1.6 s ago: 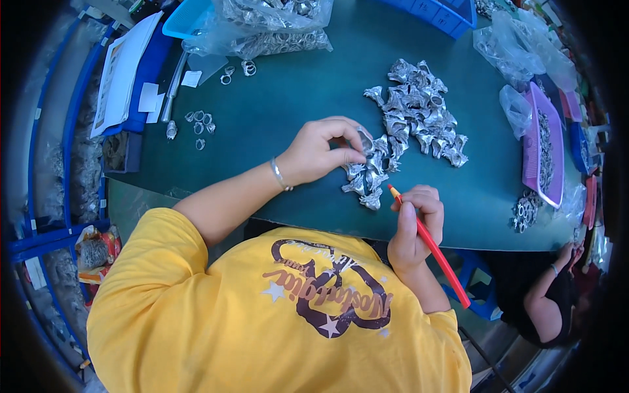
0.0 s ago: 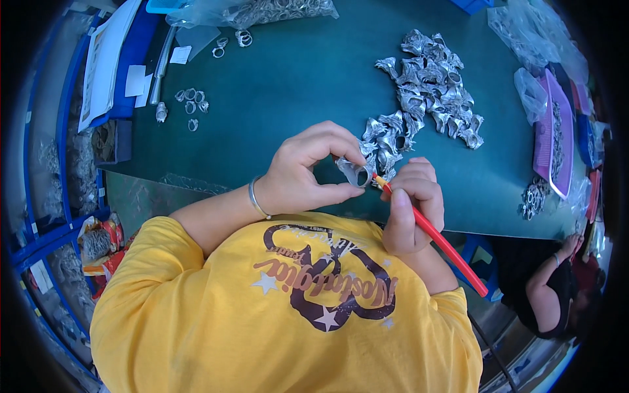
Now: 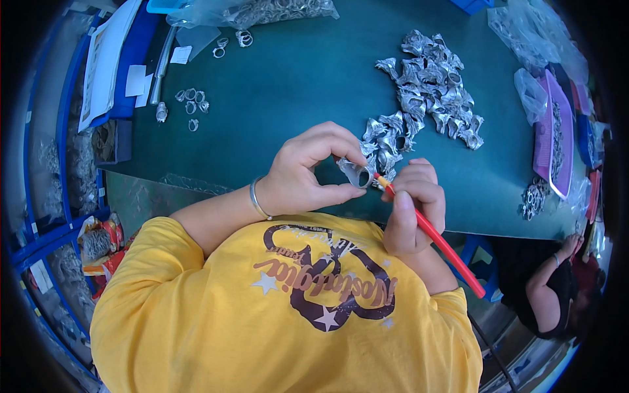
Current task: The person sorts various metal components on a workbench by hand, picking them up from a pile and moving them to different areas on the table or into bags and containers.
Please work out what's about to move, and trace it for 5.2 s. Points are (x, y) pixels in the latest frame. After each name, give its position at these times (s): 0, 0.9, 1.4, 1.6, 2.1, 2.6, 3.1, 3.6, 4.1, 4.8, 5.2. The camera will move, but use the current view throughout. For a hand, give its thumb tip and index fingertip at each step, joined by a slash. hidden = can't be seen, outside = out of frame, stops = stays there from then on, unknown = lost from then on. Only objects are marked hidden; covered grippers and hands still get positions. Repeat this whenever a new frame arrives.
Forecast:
red pencil: (429, 235) (432, 187) (453, 201) (453, 205) (407, 179) (439, 217) (426, 233) (421, 236) (408, 218) (434, 224) (436, 227)
silver animal-head ring: (355, 173) (376, 149) hidden hidden hidden hidden hidden hidden hidden hidden hidden
silver animal-head ring: hidden hidden (375, 131) (375, 131) (360, 131) (352, 158) (350, 167) (348, 171) (350, 169) (350, 175) (348, 179)
left hand: (357, 192)/(360, 163) (362, 155)/(369, 149) outside unknown
right hand: (392, 191)/(397, 185) (373, 165)/(377, 157) (418, 164)/(421, 155) (423, 160)/(430, 153) (391, 146)/(401, 136) (400, 176)/(407, 176) (383, 190)/(393, 190) (375, 190)/(384, 192) (378, 172)/(385, 160) (393, 189)/(403, 187) (387, 188)/(398, 188)

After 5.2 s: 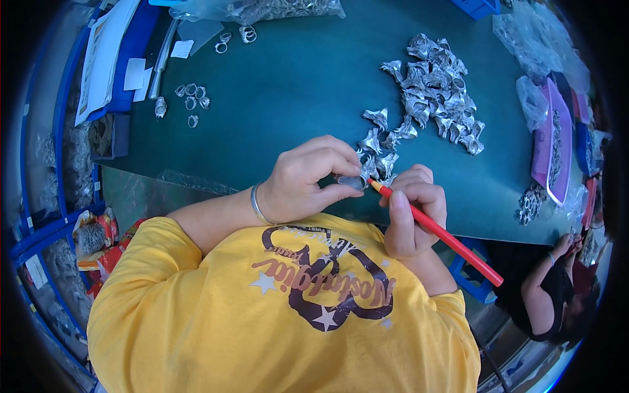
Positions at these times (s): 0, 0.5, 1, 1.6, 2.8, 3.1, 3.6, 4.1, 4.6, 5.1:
red pencil: (437, 231) (402, 210) (418, 209) (432, 210) (427, 239) (434, 234) (403, 212) (404, 209) (421, 214) (432, 211)
silver animal-head ring: (352, 182) (374, 172) hidden hidden hidden hidden hidden hidden hidden hidden
silver animal-head ring: (376, 118) (376, 118) (376, 118) (376, 118) (358, 171) (356, 172) (355, 171) (370, 154) hidden hidden
left hand: (357, 194)/(353, 173) (360, 186)/(353, 149) outside (402, 82)/(384, 67) (359, 184)/(370, 160) (358, 184)/(365, 162) (357, 177)/(370, 143) (361, 162)/(363, 137) unknown
right hand: (390, 192)/(401, 192) (374, 173)/(395, 166) (402, 164)/(419, 162) (418, 164)/(428, 161) (388, 197)/(399, 194) (396, 191)/(401, 190) (372, 173)/(386, 158) (379, 172)/(403, 168) (405, 170)/(422, 170) (417, 164)/(430, 161)

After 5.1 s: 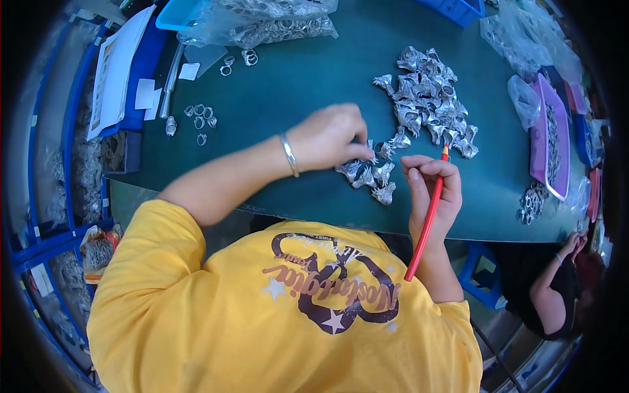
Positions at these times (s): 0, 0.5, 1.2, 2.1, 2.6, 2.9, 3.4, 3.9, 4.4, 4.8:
red pencil: (429, 215) (397, 204) (411, 207) (424, 238) (430, 229) (409, 218) (412, 222) (421, 223) (414, 219) (397, 213)
silver animal-head ring: (370, 152) (365, 157) (355, 175) (348, 184) (356, 174) (362, 171) outside hidden hidden hidden
left hand: (366, 153)/(358, 145) (357, 169)/(362, 143) (359, 190)/(363, 166) (358, 196)/(363, 172) (361, 190)/(359, 167) (349, 155)/(357, 170) outside outside (355, 185)/(361, 161) (353, 188)/(360, 163)
right hand: (412, 171)/(423, 167) (370, 176)/(392, 167) (387, 167)/(383, 150) (380, 200)/(389, 198) (394, 189)/(399, 180) (369, 184)/(383, 176) (386, 181)/(396, 179) (397, 181)/(403, 179) (385, 181)/(393, 174) (363, 183)/(371, 176)

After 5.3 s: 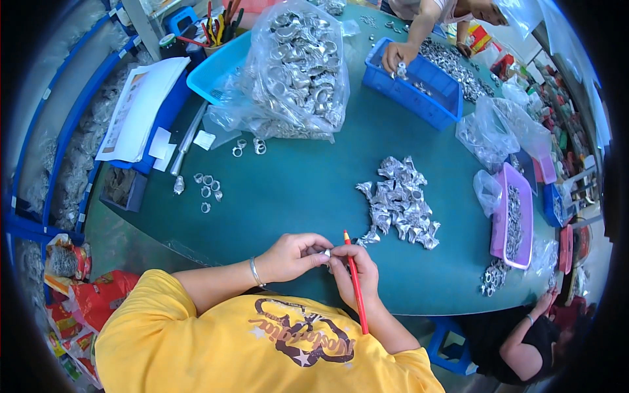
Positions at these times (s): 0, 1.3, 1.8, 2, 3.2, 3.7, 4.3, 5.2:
red pencil: (356, 283) (454, 125) (431, 153) (391, 275) (379, 310) (391, 296) (402, 292) (412, 288)
silver animal-head ring: (325, 254) (323, 251) (317, 245) (316, 253) (319, 265) (317, 265) (330, 143) hidden
left hand: (327, 259)/(330, 250) (321, 257)/(323, 245) (319, 257)/(319, 235) (318, 263)/(320, 243) (321, 271)/(324, 248) (320, 275)/(324, 251) (308, 141)/(310, 138) (337, 278)/(341, 267)
right hand: (330, 260)/(335, 253) (434, 119)/(433, 133) (411, 148)/(402, 163) (354, 255)/(359, 245) (345, 282)/(354, 284) (345, 274)/(352, 279) (367, 270)/(371, 278) (383, 267)/(385, 271)

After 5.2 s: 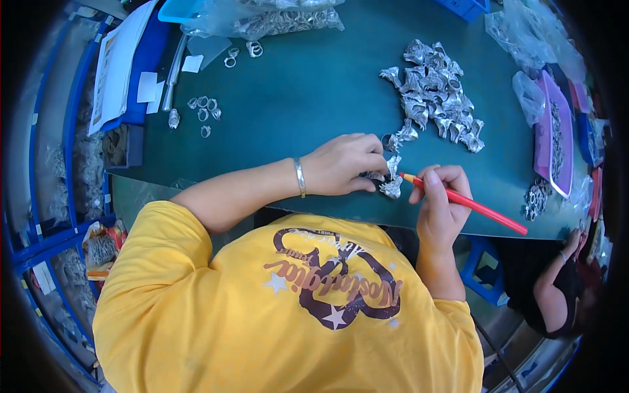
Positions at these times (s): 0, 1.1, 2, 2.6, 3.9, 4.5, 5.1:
red pencil: (464, 201) (424, 232) (428, 230) (429, 200) (444, 209) (447, 206) (403, 197)
silver animal-head ring: (374, 175) (358, 172) (356, 174) (376, 164) hidden hidden hidden
silver animal-head ring: (393, 163) (393, 163) (393, 163) (393, 163) (393, 163) (393, 163) (372, 154)
silver animal-head ring: (392, 142) (392, 142) (392, 142) (392, 142) (392, 142) (383, 141) (375, 139)
left hand: (371, 189)/(375, 174) (360, 189)/(361, 163) (362, 192)/(363, 167) (356, 165)/(364, 162) outside (388, 142)/(406, 126) (368, 135)/(373, 132)
right hand: (428, 173)/(430, 178) (377, 191)/(389, 190) (391, 191)/(398, 193) (391, 159)/(393, 156) (416, 161)/(417, 160) (423, 161)/(426, 154) (388, 169)/(395, 150)

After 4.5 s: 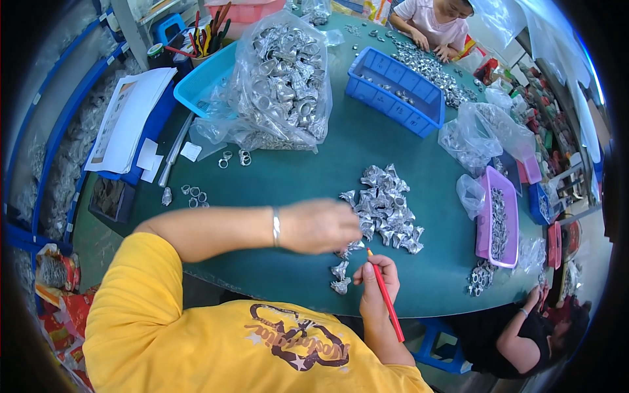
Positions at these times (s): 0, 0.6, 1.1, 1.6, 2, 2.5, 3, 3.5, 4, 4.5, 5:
red pencil: (386, 296) (350, 290) (392, 273) (399, 244) (356, 288) (364, 291) (365, 296) (370, 309) (345, 297) (357, 297) (369, 300)
silver animal-head ring: (340, 270) (326, 260) (315, 252) (309, 243) (327, 250) (320, 256) (313, 264) (311, 267) (316, 272) (326, 218) hidden
silver animal-head ring: (334, 248) (328, 247) (327, 235) stops
left hand: (338, 249)/(353, 237) (323, 242)/(327, 241) (309, 251)/(317, 243) (307, 245)/(311, 240) (318, 250)/(326, 241) (316, 262)/(319, 247) (316, 276)/(321, 256) (310, 279)/(315, 261) (314, 279)/(319, 247) (315, 229)/(319, 224) (277, 45)/(301, 28)
right hand: (366, 263)/(369, 257) (338, 269)/(345, 254) (373, 240)/(377, 225) (360, 246)/(366, 241) (329, 261)/(336, 252) (333, 263)/(345, 251) (346, 264)/(348, 249) (328, 280)/(334, 280) (325, 276)/(341, 265) (346, 267)/(358, 263) (361, 267)/(372, 264)

